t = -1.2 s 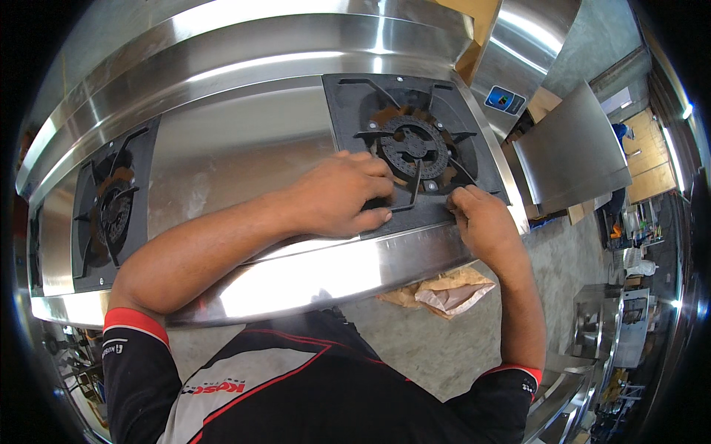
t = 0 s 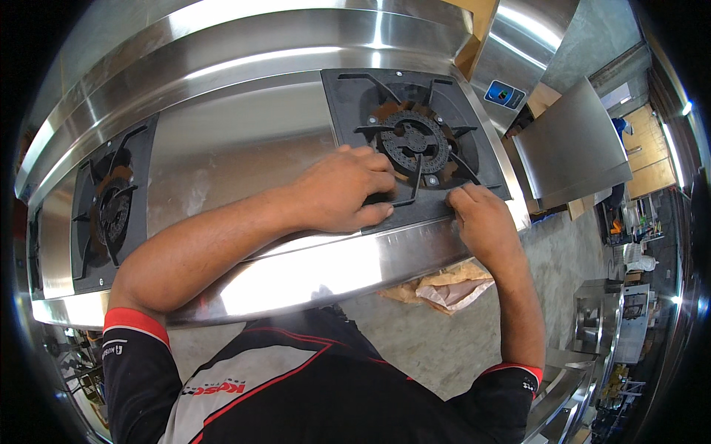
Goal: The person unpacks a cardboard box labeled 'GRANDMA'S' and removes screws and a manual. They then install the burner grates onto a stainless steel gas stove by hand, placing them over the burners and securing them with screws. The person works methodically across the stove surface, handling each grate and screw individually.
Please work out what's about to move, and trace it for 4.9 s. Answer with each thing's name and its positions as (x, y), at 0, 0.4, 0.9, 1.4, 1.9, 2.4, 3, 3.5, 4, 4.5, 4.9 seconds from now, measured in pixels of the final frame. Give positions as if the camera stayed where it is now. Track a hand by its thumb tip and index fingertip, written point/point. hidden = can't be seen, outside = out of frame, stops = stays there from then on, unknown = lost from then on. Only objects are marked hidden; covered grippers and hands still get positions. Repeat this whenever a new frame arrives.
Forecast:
left hand: (385, 212)/(385, 196) (385, 212)/(385, 197) (376, 212)/(378, 195) (379, 214)/(382, 197) (257, 363)/(273, 328) (197, 374)/(210, 375) (205, 412)/(227, 404) (214, 325)/(235, 324) (187, 407)/(191, 401) (185, 437)/(188, 431) (129, 400)/(129, 396)
right hand: (461, 207)/(455, 203) (459, 206)/(459, 200) (452, 208)/(448, 202) (444, 210)/(450, 206) (446, 210)/(450, 209) (205, 384)/(203, 370) (218, 386)/(221, 370) (269, 344)/(269, 321) (172, 336)/(177, 331) (155, 355)/(167, 342) (161, 367)/(172, 364)

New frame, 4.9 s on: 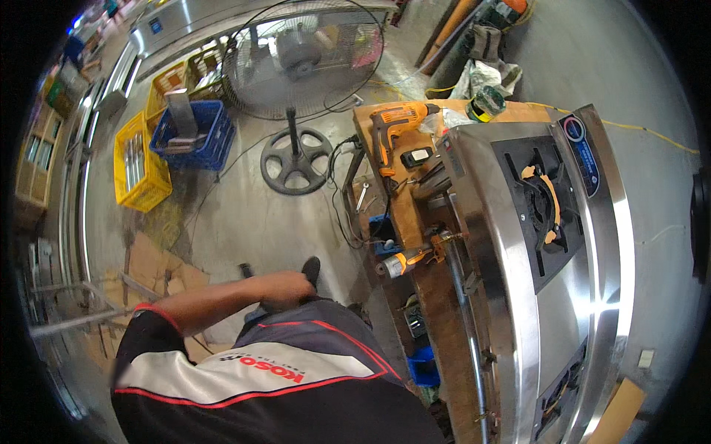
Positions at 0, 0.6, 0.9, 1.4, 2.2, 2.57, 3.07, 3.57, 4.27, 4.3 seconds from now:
small black device with white label: (417, 157) (354, 143) (324, 138) (413, 426) (427, 411) (431, 400) stops
left hand: (300, 305)/(302, 299) (391, 133)/(399, 127) (332, 150)/(327, 136) (399, 420)/(414, 413) (445, 374)/(446, 367) (449, 384)/(450, 379) (446, 384)/(445, 380) (439, 388)/(442, 380) (442, 377)/(442, 373) (443, 379)/(443, 372)
right hand: (379, 361)/(377, 363) (350, 398)/(347, 398) (342, 412)/(342, 410) (409, 425)/(406, 417) (423, 410)/(427, 406) (430, 399)/(434, 394) stops

